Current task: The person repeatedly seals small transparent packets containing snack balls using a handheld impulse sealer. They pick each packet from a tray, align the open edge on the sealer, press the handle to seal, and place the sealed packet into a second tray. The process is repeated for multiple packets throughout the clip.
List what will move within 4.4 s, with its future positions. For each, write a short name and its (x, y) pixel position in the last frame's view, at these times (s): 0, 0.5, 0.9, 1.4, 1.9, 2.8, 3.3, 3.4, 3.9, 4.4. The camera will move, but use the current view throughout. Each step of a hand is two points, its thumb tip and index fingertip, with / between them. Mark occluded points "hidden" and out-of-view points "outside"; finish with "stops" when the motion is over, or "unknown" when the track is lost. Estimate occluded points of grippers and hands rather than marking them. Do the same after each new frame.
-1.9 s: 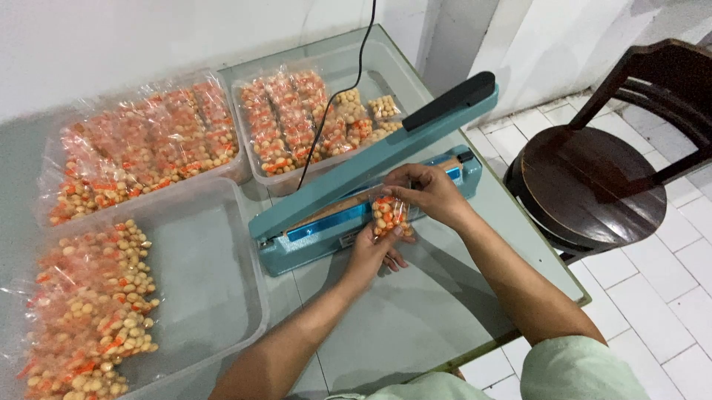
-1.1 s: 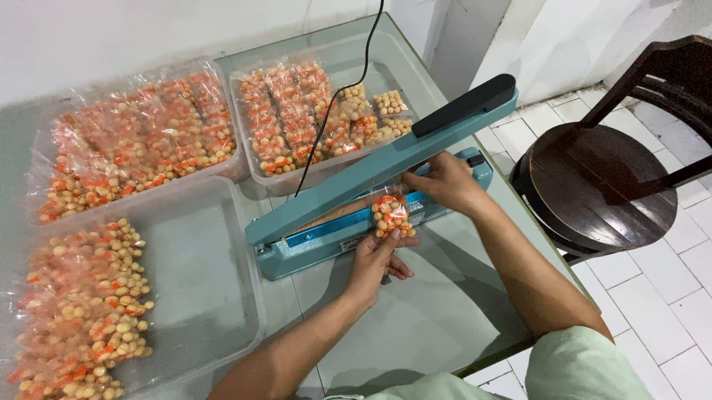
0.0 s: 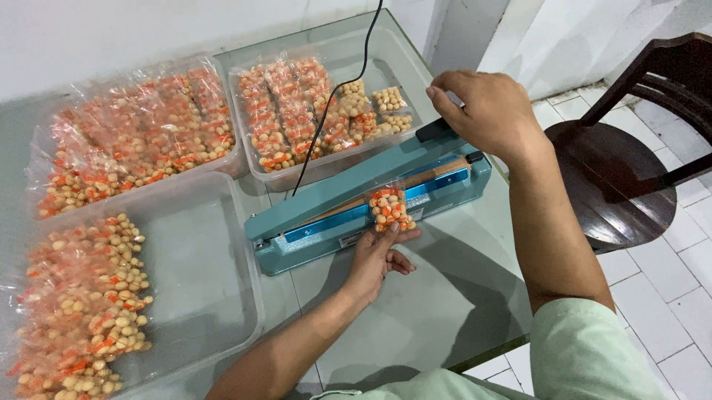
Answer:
teal impulse sealer with black-handled lever: (376, 173) (374, 182) stops
right hand: (431, 91)/(435, 90) (436, 107)/(439, 115) (436, 114)/(438, 122) (434, 120)/(436, 126) (426, 127)/(434, 132) (430, 133)/(433, 137) (434, 129)/(435, 135) (434, 127)/(434, 135) (438, 123)/(437, 135) (438, 122)/(437, 137)

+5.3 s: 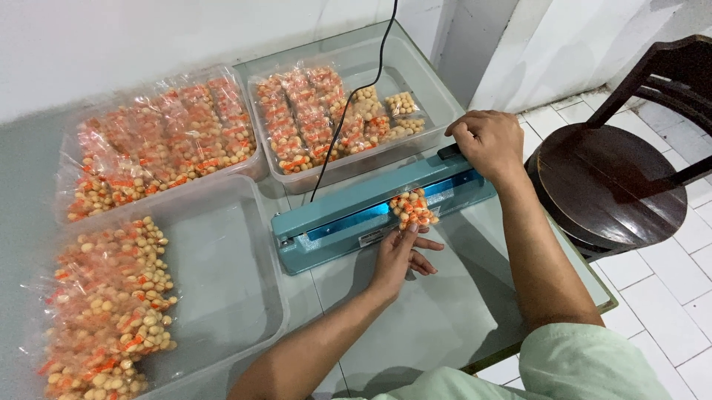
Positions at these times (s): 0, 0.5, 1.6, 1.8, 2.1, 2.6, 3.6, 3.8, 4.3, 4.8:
teal impulse sealer with black-handled lever: (390, 184) (391, 184) (406, 167) stops
small clear packet of snack balls: (412, 209) (412, 208) (410, 206) (410, 207) (411, 208) (411, 206) (360, 257) (308, 268) (286, 254) (292, 260)
left hand: (410, 223)/(422, 230) (411, 217)/(420, 227) (412, 218)/(419, 227) (412, 219)/(419, 228) (412, 218)/(420, 228) (412, 220)/(418, 229) (371, 279)/(363, 252) (323, 282)/(319, 259) (302, 262)/(299, 243) (309, 267)/(304, 249)
right hand: (456, 122)/(452, 135) (458, 116)/(455, 132) (437, 230)/(428, 228) (425, 182)/(426, 167) (400, 177)/(402, 167) (414, 176)/(410, 169) (378, 213)/(367, 213) (314, 225)/(302, 225) (274, 235)/(268, 229) (271, 255)/(263, 241)

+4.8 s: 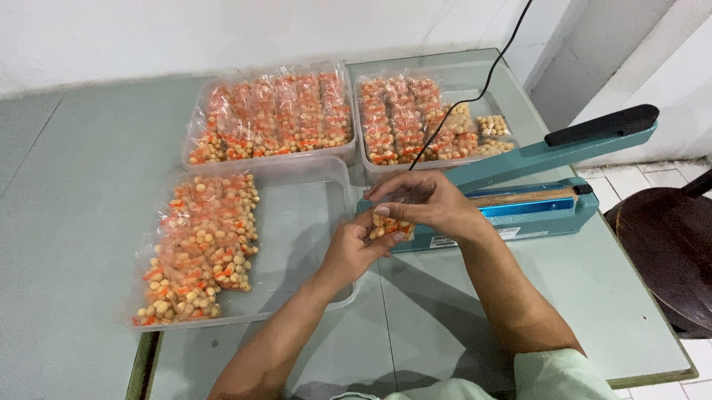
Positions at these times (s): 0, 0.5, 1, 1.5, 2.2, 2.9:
small clear packet of snack balls: (390, 226) (389, 222) (383, 216) (380, 211) (376, 207) (442, 229)
left hand: (402, 236)/(397, 222) (401, 234)/(394, 218) (394, 228)/(389, 214) (389, 224)/(385, 211) (384, 221)/(382, 210) (414, 278)/(415, 226)
right hand: (380, 213)/(374, 201) (385, 210)/(377, 194) (391, 202)/(380, 190) (398, 190)/(388, 183) (404, 184)/(396, 179) (491, 206)/(482, 202)

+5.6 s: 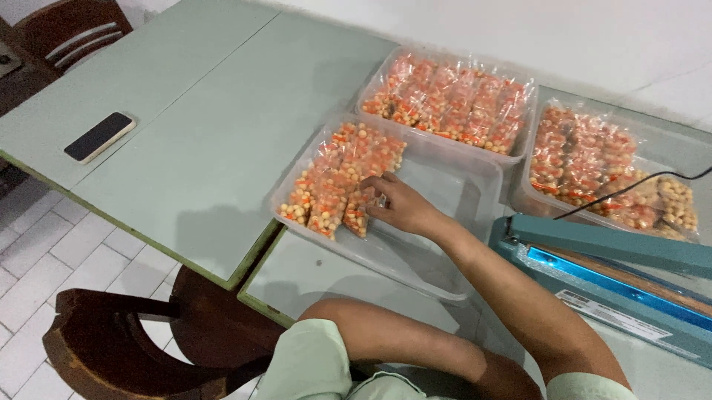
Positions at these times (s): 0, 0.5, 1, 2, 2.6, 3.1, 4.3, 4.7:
small clear packet of snack balls: (358, 213) (360, 218) (357, 219) (607, 282) (640, 286) (625, 239) (608, 239) (606, 243)
right hand: (363, 209)/(361, 189) (374, 204)/(366, 197) (363, 217)/(365, 193) (633, 274)/(621, 270) (704, 281)/(694, 275) (659, 249)/(655, 206) (627, 225)/(619, 214) (631, 228)/(620, 218)

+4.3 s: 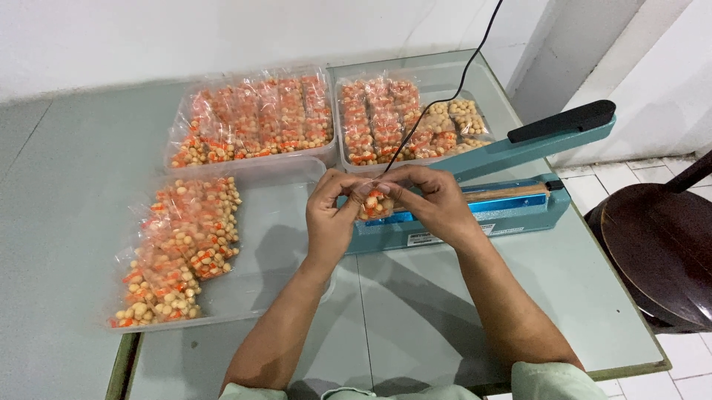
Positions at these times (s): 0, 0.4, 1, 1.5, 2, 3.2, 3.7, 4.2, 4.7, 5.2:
small clear packet of snack balls: (375, 203) (375, 207) (373, 207) (378, 200) (372, 201) (390, 213) (395, 212) (394, 208) (374, 204) (358, 214)
left hand: (370, 183)/(370, 181) (379, 194)/(372, 181) (368, 192)/(366, 187) (367, 186)/(364, 180) (361, 185)/(356, 182) (413, 231)/(408, 198) (410, 227)/(408, 199) (402, 221)/(404, 187) (364, 190)/(372, 182) (357, 192)/(365, 183)
right hand: (379, 186)/(372, 180) (381, 188)/(374, 183) (387, 192)/(378, 182) (391, 182)/(386, 173) (392, 183)/(389, 179) (392, 201)/(389, 171) (397, 191)/(393, 173) (404, 190)/(403, 183) (384, 221)/(382, 185) (361, 221)/(350, 196)

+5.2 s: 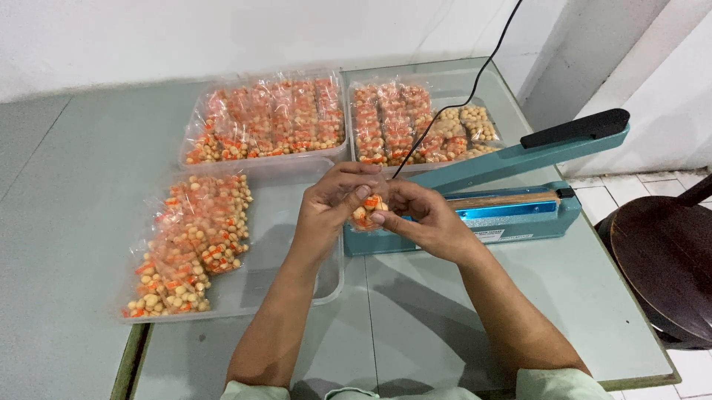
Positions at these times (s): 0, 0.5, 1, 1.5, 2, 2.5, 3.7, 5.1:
small clear packet of snack balls: (369, 210) (367, 208) (367, 207) (365, 204) (362, 203) (375, 199) (377, 206) (458, 243)
left hand: (369, 188)/(377, 180) (364, 182)/(373, 175) (367, 186)/(371, 176) (380, 189)/(376, 178) (377, 183)/(372, 173) (364, 182)/(365, 159) (373, 183)/(373, 180) (443, 221)/(437, 222)
right hand: (372, 217)/(362, 193) (373, 209)/(360, 189) (365, 228)/(354, 193) (366, 224)/(357, 211) (360, 222)/(349, 198) (368, 213)/(358, 190) (389, 188)/(380, 178) (479, 226)/(475, 218)

